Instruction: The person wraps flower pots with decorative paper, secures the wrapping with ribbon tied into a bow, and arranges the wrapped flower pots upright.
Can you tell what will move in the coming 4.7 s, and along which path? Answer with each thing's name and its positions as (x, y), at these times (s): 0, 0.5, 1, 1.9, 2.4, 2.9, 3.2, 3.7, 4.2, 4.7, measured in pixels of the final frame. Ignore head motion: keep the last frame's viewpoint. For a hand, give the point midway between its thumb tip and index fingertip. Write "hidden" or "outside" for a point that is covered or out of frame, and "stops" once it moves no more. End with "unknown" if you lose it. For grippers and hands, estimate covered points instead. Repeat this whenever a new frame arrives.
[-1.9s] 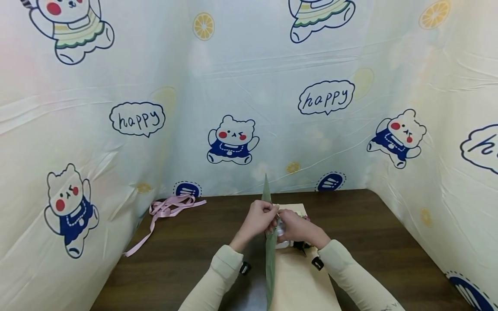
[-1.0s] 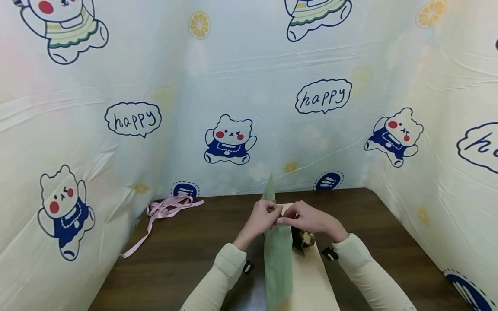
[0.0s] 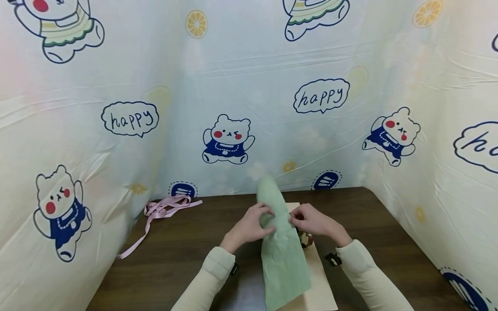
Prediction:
green and cream wrapping paper: (286, 256) (290, 254) (288, 253) (289, 254) (289, 251) (289, 248) (289, 249) (286, 238) (279, 235) (278, 235)
small white pot with flowers: (305, 238) (309, 240) (306, 235) (302, 222) (303, 222) (303, 224) (302, 224) (285, 214) (269, 211) (267, 211)
left hand: (268, 223) (272, 229) (273, 232) (272, 233) (272, 226) (271, 226) (271, 226) (262, 228) (260, 231) (262, 232)
right hand: (285, 225) (291, 230) (293, 234) (279, 253) (280, 245) (280, 246) (278, 247) (281, 241) (280, 235) (276, 233)

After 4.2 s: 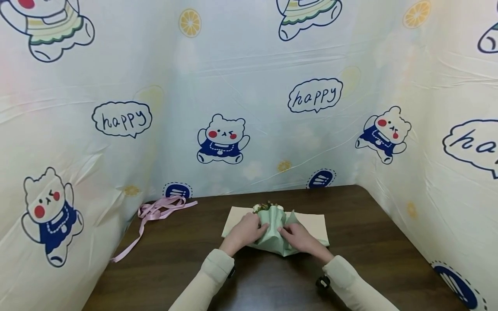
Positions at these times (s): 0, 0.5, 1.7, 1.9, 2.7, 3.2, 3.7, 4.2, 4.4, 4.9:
left hand: (256, 230) (258, 232) (257, 232) (257, 232) (256, 233) (256, 229) (255, 229) (237, 225) (232, 235) (234, 238)
right hand: (276, 234) (272, 232) (273, 233) (272, 233) (267, 232) (264, 230) stops

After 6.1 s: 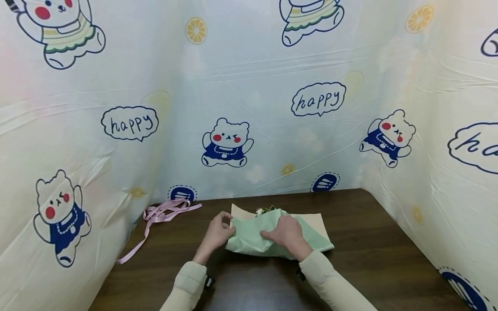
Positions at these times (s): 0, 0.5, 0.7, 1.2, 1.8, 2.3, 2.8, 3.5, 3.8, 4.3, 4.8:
left hand: (226, 225) (228, 230) (232, 241) (230, 247) (231, 243) (241, 234) (244, 237) (242, 243) (245, 240) (246, 227) (247, 225)

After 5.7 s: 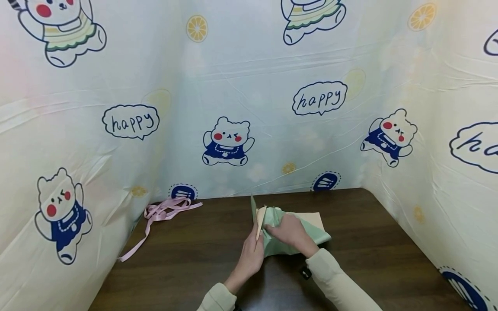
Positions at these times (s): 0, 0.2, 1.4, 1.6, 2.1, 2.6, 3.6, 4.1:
left hand: (252, 223) (253, 224) (262, 227) (261, 227) (262, 230) (263, 231) (267, 233) unknown
right hand: (266, 230) (271, 232) (267, 229) (267, 229) (267, 230) (272, 237) (298, 228) (298, 226)

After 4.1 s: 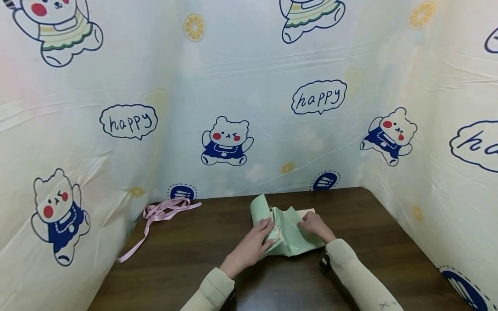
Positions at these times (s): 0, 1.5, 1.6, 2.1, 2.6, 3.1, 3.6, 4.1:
right hand: (297, 226) (308, 224) (309, 224) (309, 230) (308, 231) (309, 229) (312, 231) (314, 236)

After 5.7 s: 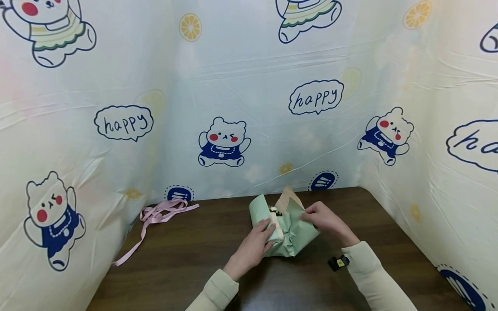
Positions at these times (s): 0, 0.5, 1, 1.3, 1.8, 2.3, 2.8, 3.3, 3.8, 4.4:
green and cream wrapping paper: (284, 229) (280, 228) (279, 228) (278, 227) (277, 228) (276, 228) stops
right hand: (297, 221) (286, 220) (284, 219) (283, 217) (280, 216) (279, 217) (279, 218) (276, 217) (271, 216) (268, 219)

